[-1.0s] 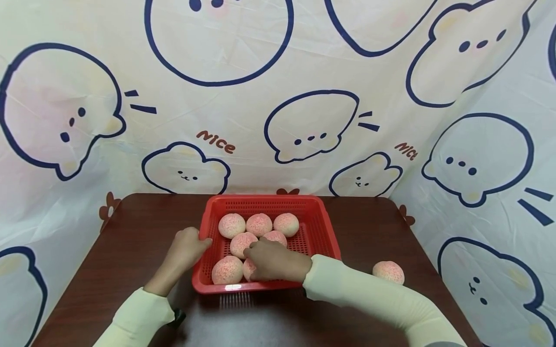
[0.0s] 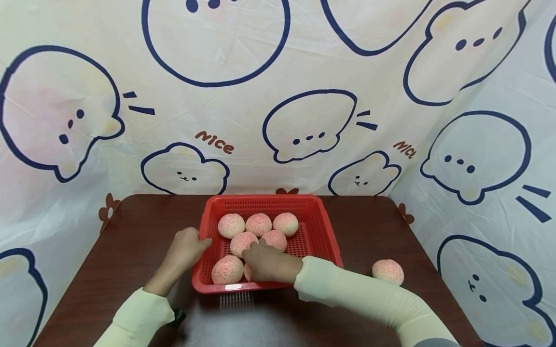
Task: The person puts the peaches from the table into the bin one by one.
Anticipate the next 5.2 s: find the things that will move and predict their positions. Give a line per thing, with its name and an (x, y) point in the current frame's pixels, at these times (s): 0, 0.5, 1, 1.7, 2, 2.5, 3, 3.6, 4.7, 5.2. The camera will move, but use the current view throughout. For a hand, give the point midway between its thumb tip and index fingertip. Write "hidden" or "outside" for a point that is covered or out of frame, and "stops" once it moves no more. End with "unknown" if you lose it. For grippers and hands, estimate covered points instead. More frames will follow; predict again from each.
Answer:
pink and cream peach: (387, 273) (387, 273) (387, 273) (387, 273) (387, 273) (387, 273) (387, 273) (387, 273) (376, 253) (364, 238)
right hand: (245, 271) (245, 271) (251, 264) (300, 221) (324, 219) (356, 233) (371, 256) (371, 267) (364, 248) (352, 237)

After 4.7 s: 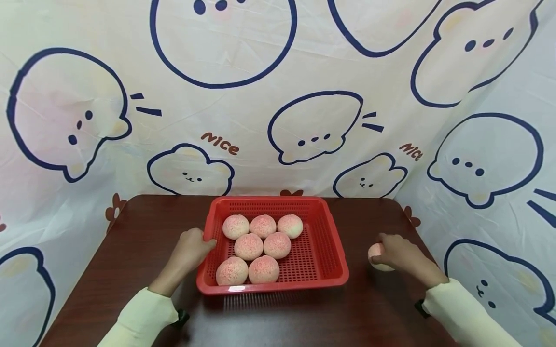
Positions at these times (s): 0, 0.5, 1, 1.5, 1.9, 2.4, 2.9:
pink and cream peach: (382, 256) (369, 241) (350, 234) (333, 235) (323, 238) (308, 246) (299, 256)
right hand: (370, 251) (357, 240) (336, 232) (317, 232) (307, 238) (291, 245) (282, 256)

